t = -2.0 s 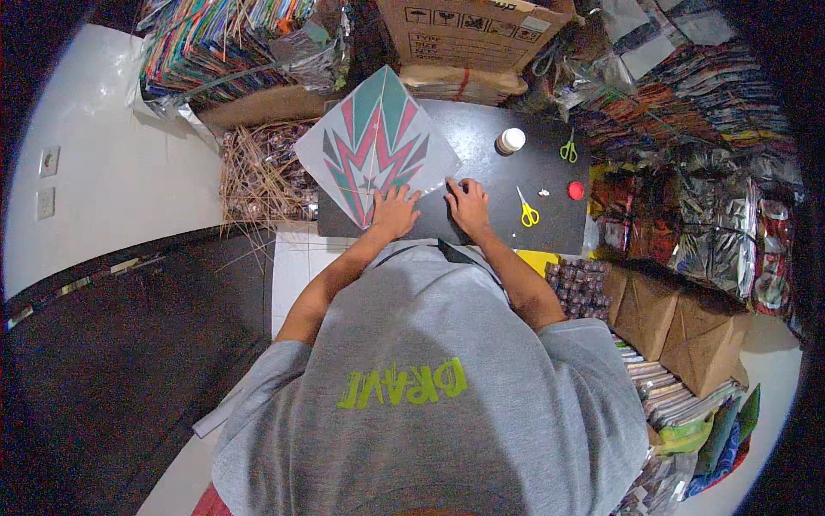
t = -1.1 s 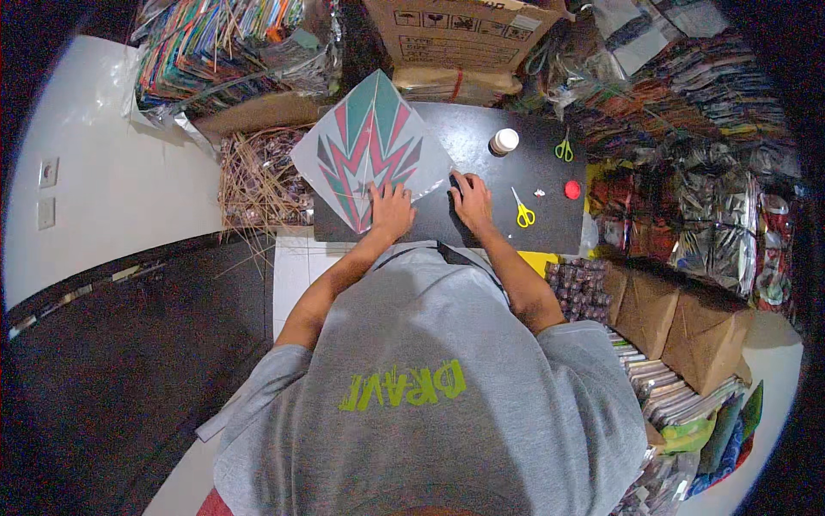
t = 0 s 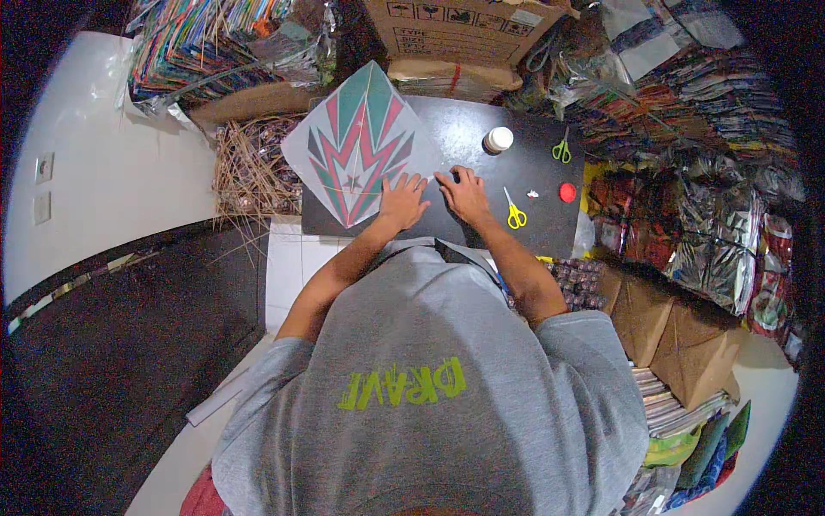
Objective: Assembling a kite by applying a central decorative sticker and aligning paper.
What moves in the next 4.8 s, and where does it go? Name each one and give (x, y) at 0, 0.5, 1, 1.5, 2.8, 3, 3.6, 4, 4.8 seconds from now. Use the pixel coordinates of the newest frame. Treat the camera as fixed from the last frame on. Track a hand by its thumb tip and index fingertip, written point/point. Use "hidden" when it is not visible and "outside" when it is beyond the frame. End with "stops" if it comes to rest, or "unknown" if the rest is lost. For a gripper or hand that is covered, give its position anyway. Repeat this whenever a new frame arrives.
right hand: (441, 189)/(435, 174) (444, 184)/(442, 168) (449, 174)/(451, 159) (491, 151)/(503, 139) (444, 190)/(440, 172) (444, 189)/(440, 170) (446, 182)/(445, 165) stops

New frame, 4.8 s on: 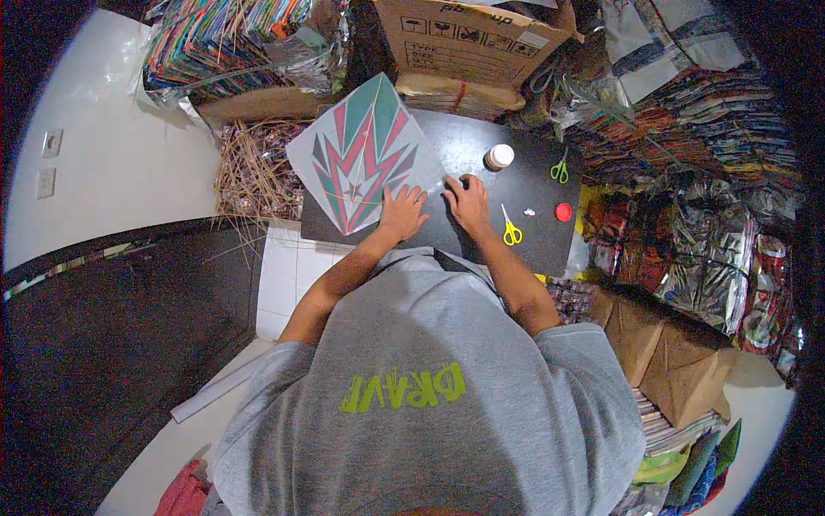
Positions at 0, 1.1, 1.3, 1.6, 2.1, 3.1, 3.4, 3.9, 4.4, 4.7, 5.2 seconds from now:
left hand: (426, 219)/(424, 193) (428, 212)/(426, 191) (426, 212)/(421, 190) (390, 220)/(385, 200) (394, 228)/(395, 201) stops
right hand: (445, 193)/(447, 178) (499, 171)/(507, 155) (495, 171)/(505, 157) (447, 205)/(454, 192) (415, 224)/(417, 202) (422, 213)/(426, 196) (426, 212)/(430, 195) (416, 217)/(415, 202) stops

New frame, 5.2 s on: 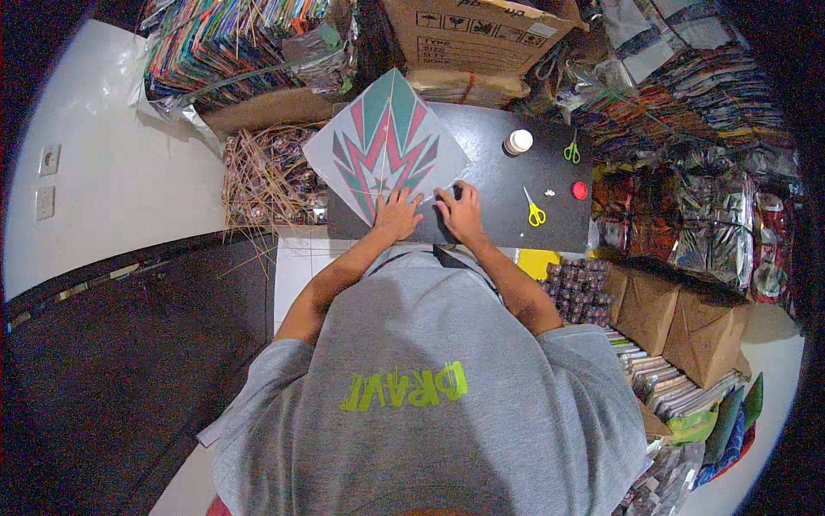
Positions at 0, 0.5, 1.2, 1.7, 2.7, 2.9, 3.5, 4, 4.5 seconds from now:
left hand: (420, 217)/(420, 194) (419, 217)/(420, 194) (418, 216)/(417, 194) (417, 211)/(408, 188) (523, 157)/(518, 137) (522, 156)/(515, 135) (519, 156)/(514, 135) (521, 161)/(512, 135) (414, 199)/(409, 187)
right hand: (440, 204)/(439, 191) (451, 197)/(452, 185) (463, 183)/(465, 168) (497, 175)/(500, 163) (529, 162)/(528, 151) (528, 160)/(527, 149) (526, 157)/(527, 148) (543, 174)/(552, 166) (540, 159)/(501, 157)

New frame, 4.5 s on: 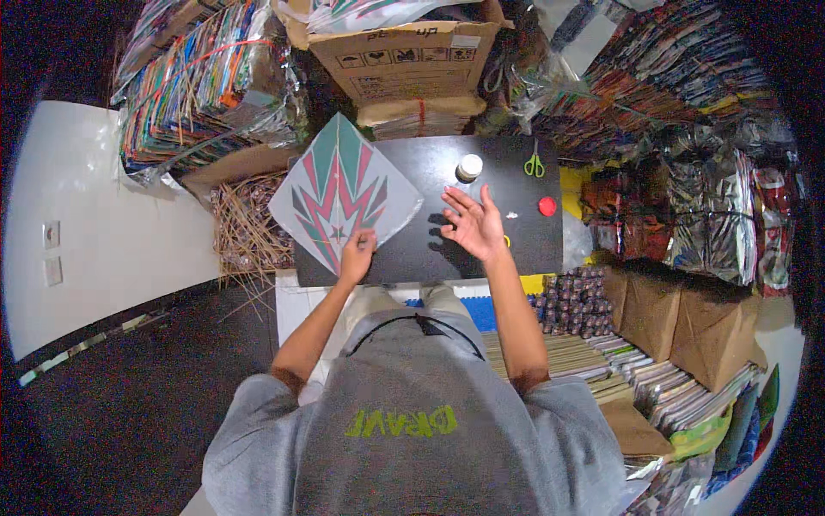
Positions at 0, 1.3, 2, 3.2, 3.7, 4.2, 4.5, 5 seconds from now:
white diamond kite with red and green pattern: (343, 193) (345, 195) (343, 192) (351, 192) (344, 196) (350, 208) (351, 207) (360, 197)
left hand: (376, 240)/(371, 228) (464, 181)/(462, 164) (433, 215)/(415, 185) (318, 223)/(313, 219) (311, 224)/(296, 218) (306, 240)/(299, 231) (306, 245)/(295, 236) (309, 236)/(300, 224)
right hand: (488, 184)/(447, 189) (465, 189)/(466, 176) (500, 176)/(493, 172) (420, 264)/(420, 257) (433, 267)/(430, 263) (429, 217)/(428, 209) (431, 219)/(429, 212) (447, 212)/(446, 203)

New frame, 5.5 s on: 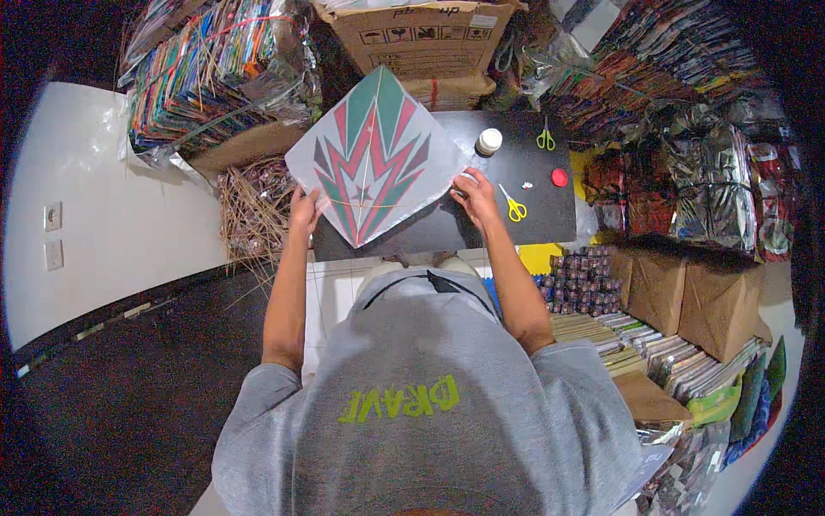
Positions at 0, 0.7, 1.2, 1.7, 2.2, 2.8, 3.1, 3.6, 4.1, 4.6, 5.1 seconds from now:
left hand: (318, 189)/(311, 179) (418, 232)/(424, 228) (416, 206)/(419, 206) (410, 208)/(412, 209) (420, 209)/(421, 212) (419, 209)/(420, 212) (423, 211)/(426, 212) (423, 212)/(421, 214) stops
right hand: (457, 179)/(462, 169) (436, 205)/(447, 200) (425, 203)/(437, 197) (428, 200)/(440, 186) (424, 205)/(438, 194) (427, 205)/(438, 198) (429, 205)/(438, 198) (426, 205)/(438, 197) (425, 207)/(438, 197) stops

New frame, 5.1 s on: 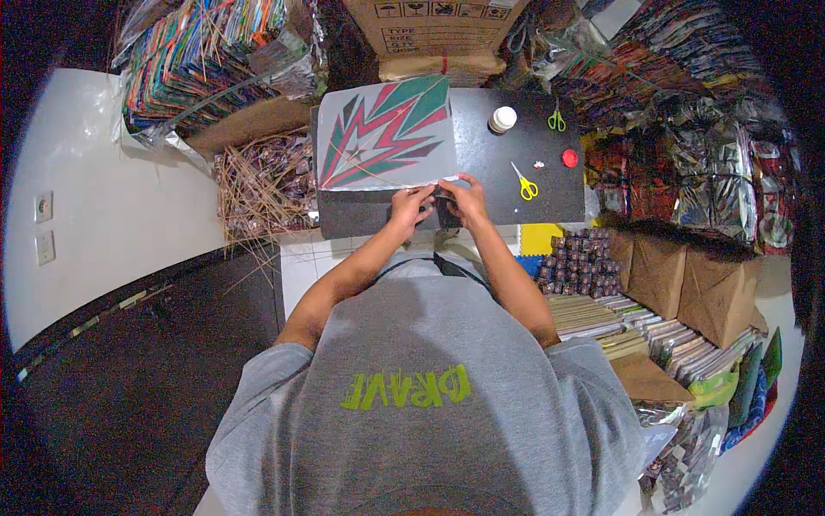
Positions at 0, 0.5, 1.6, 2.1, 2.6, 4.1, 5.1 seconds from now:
white diamond kite with red and green pattern: (387, 135) (390, 135) (406, 129) (411, 130) (403, 132) (398, 127) (404, 143)
left hand: (432, 187)/(430, 188) (433, 182)/(430, 187) (448, 185)/(446, 185) (437, 185)/(435, 186) (391, 202)/(396, 203) (351, 185)/(351, 183) (357, 169)/(351, 164)
right hand: (440, 180)/(455, 174) (440, 184)/(459, 174) (456, 176)/(468, 168) (455, 178)/(468, 170) (460, 180)/(468, 173) (450, 197)/(457, 194) (474, 169)/(476, 163)

